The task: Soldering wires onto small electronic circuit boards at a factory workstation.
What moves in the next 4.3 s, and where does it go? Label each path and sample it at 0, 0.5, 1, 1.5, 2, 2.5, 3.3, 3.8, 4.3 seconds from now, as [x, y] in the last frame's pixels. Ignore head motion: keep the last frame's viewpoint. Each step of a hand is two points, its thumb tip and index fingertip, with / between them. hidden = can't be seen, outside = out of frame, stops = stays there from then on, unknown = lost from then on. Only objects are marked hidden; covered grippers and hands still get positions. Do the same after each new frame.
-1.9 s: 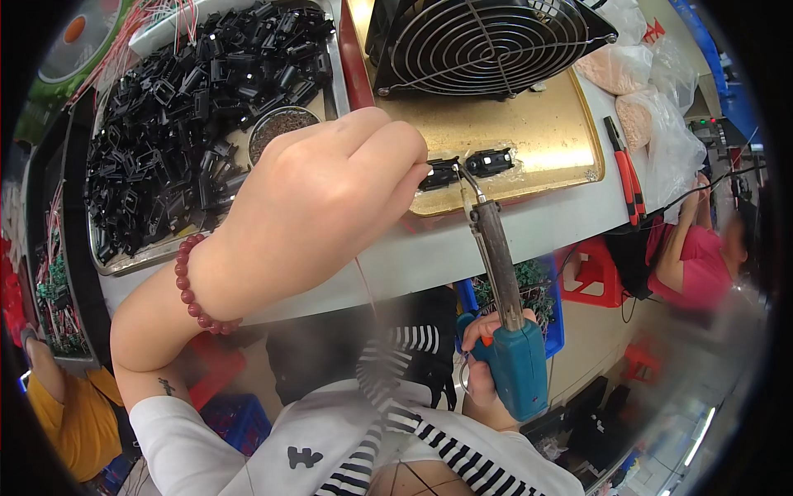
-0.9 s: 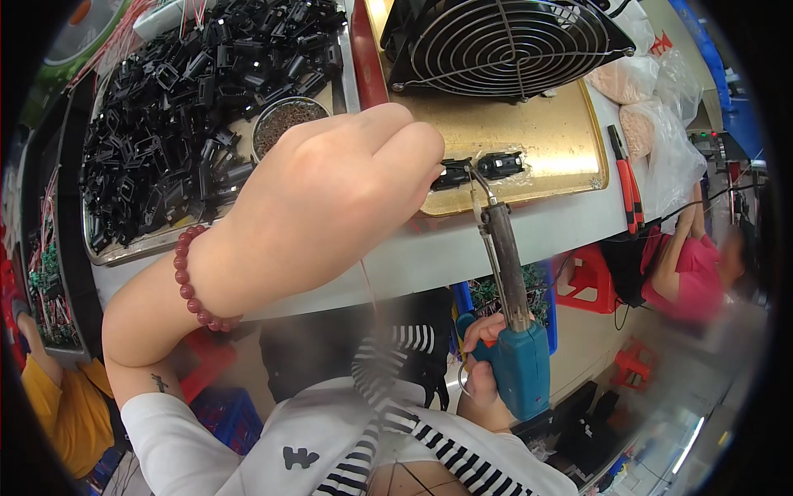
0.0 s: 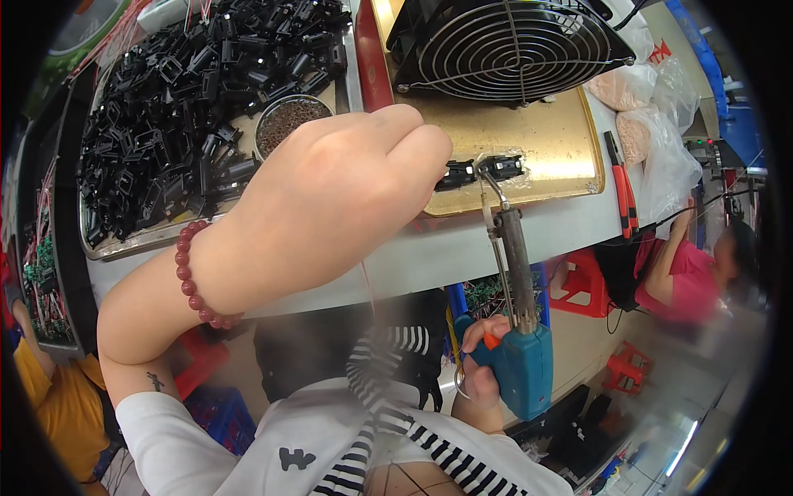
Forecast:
green circuit board with red and white wires: [365, 268] [304, 211] [313, 219] [310, 217] [379, 259] [379, 259] [376, 258] [380, 257] [384, 257]
left hand: [421, 172]/[423, 163] [307, 127]/[298, 118] [277, 153]/[284, 144] [290, 140]/[288, 135] [409, 164]/[411, 156] stops
right hand: [470, 368]/[488, 329] [491, 373]/[507, 323] [484, 374]/[497, 327] [490, 368]/[496, 326] [477, 366]/[486, 335] [475, 365]/[479, 337] [467, 359]/[477, 329] [469, 362]/[483, 328] [478, 369]/[487, 330]

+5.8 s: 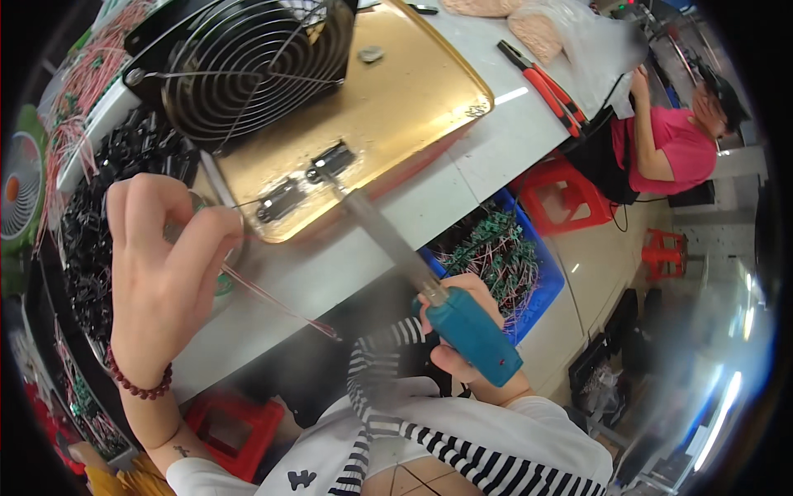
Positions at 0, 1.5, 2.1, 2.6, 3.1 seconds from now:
teal soldering gun: [436, 295] [462, 294] [446, 295] [450, 292] [455, 297]
green circuit board with red and white wires: [238, 278] [244, 318] [251, 317] [222, 178] [218, 180]
left hand: [221, 236]/[220, 224] [240, 228]/[233, 217] [246, 222]/[238, 213] stops
right hand: [423, 357]/[422, 301] [438, 352]/[434, 299] [425, 354]/[431, 304] stops

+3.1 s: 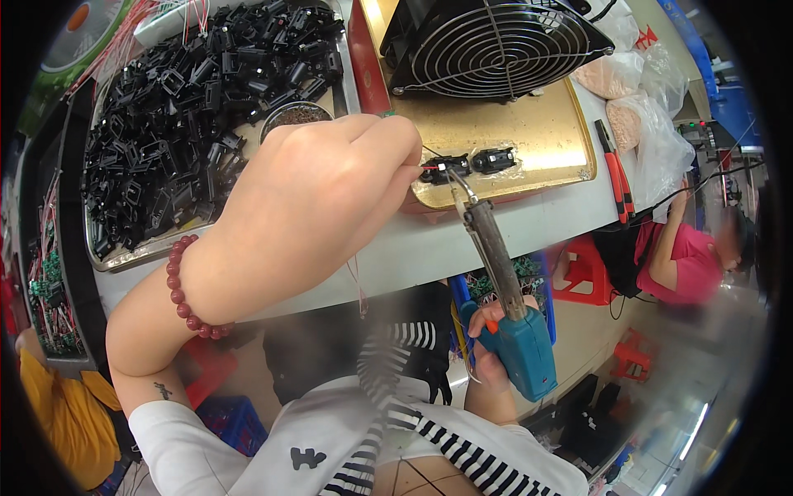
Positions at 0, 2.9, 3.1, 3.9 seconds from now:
teal soldering gun: [515, 312] [513, 309] [524, 312] [536, 308]
left hand: [393, 168]/[395, 158] [397, 169]/[398, 161] [396, 170]/[398, 162] [382, 141]/[370, 93]
right hand: [480, 358]/[489, 314] [478, 352]/[485, 310] [487, 360]/[494, 310] [501, 358]/[506, 303]

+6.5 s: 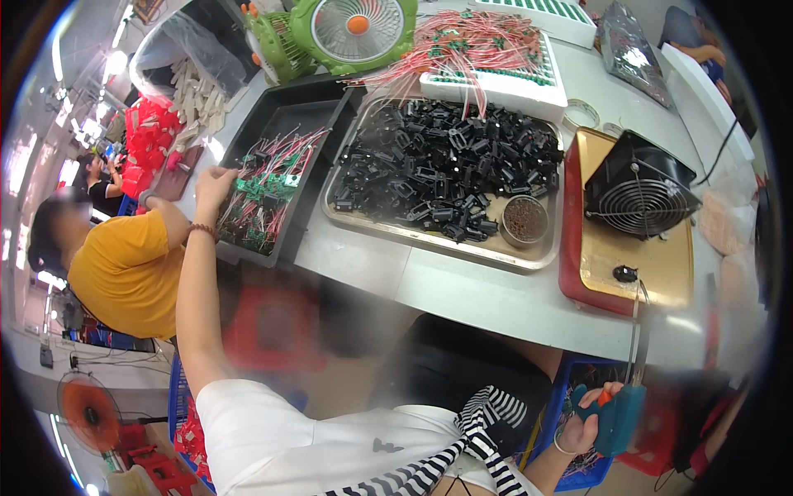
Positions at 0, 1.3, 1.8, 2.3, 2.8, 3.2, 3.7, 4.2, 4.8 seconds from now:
teal soldering gun: [628, 388] [640, 414] [655, 377] [647, 392] [646, 391] [648, 391] [644, 393] [651, 389] [657, 390]
green circuit board with red and white wires: hidden hidden hidden hidden hidden hidden hidden [446, 45] [436, 63]
left hand: [233, 173]/[223, 176] [445, 49]/[428, 45] [453, 55]/[432, 52] [462, 61]/[456, 54] [454, 73]/[444, 72] [444, 69]/[446, 69] [447, 69]/[445, 70] [442, 30]/[436, 31] outside
right hand: [590, 421]/[614, 381] [605, 424]/[631, 413] [619, 393]/[650, 376] [615, 406]/[638, 386] [613, 405]/[636, 387] [621, 396]/[630, 389] [615, 399]/[630, 391] [615, 408]/[639, 386] [622, 408]/[642, 386]

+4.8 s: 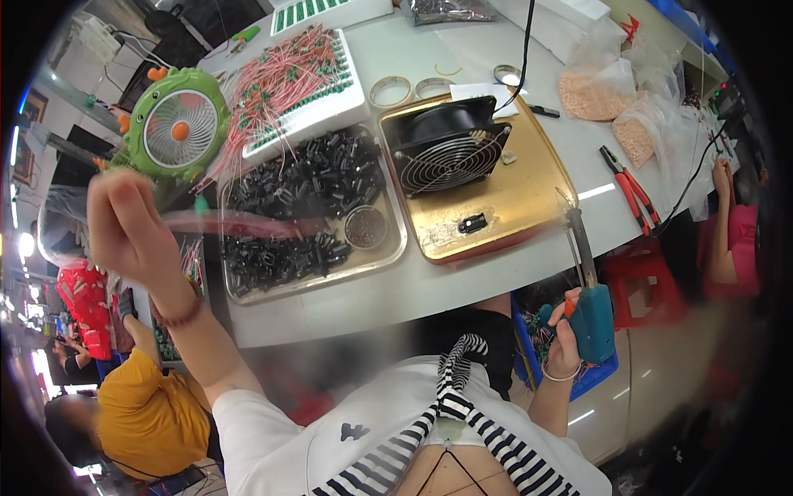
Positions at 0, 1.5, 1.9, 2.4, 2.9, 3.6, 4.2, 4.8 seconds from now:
green circuit board with red and white wires: [201, 208] [341, 257] [345, 252] [357, 268] [362, 269] [351, 292] [346, 271] [346, 253]
left hand: [126, 176]/[152, 182] [352, 242]/[354, 232] [356, 246]/[360, 235] [375, 270]/[377, 262] [376, 272]/[369, 263] [379, 297]/[388, 293] [371, 272]/[377, 265] [368, 246]/[366, 240]

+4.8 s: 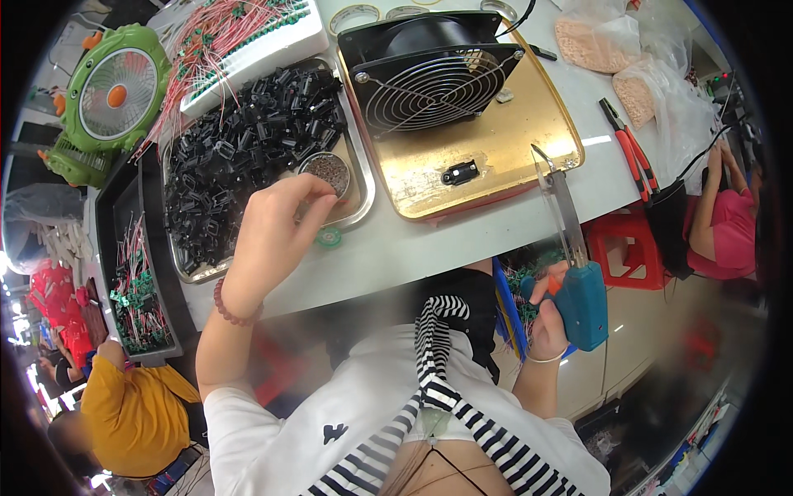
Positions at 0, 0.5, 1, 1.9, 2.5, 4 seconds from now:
teal soldering gun: [581, 267] [580, 265] [580, 264] [579, 271] [554, 284] [545, 280]
green circuit board with red and white wires: [301, 213] [295, 216] [309, 210] [406, 173] [409, 175] [421, 181]
left hand: [329, 204]/[326, 196] [315, 203]/[313, 196] [317, 195]/[316, 188] [438, 173]/[433, 168] stops
right hand: [542, 305]/[556, 266] [543, 305]/[557, 264] [542, 304]/[555, 265] [538, 311]/[558, 268] [521, 310]/[529, 291] [511, 307]/[520, 293]

